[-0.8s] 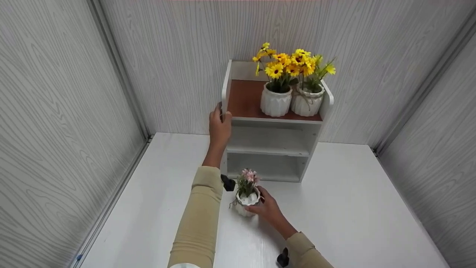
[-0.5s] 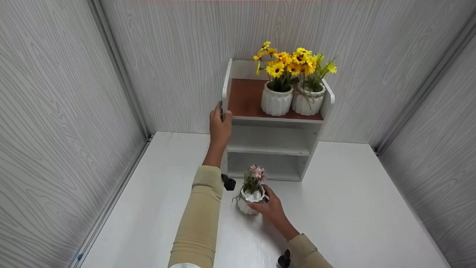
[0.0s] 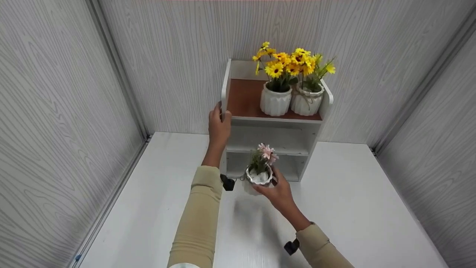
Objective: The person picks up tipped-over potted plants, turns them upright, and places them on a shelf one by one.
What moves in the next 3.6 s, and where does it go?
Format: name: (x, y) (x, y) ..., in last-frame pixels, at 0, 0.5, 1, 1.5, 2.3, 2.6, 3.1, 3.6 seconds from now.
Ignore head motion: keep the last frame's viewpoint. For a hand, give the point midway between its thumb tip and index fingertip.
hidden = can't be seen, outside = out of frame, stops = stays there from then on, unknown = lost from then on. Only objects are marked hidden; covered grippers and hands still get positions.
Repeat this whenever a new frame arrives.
white pot with pink flowers: (259, 179) (258, 144) (251, 119) (248, 109) (244, 99) (243, 96) stops
right hand: (259, 170) (258, 137) (251, 110) (248, 99) (244, 89) (244, 86) stops

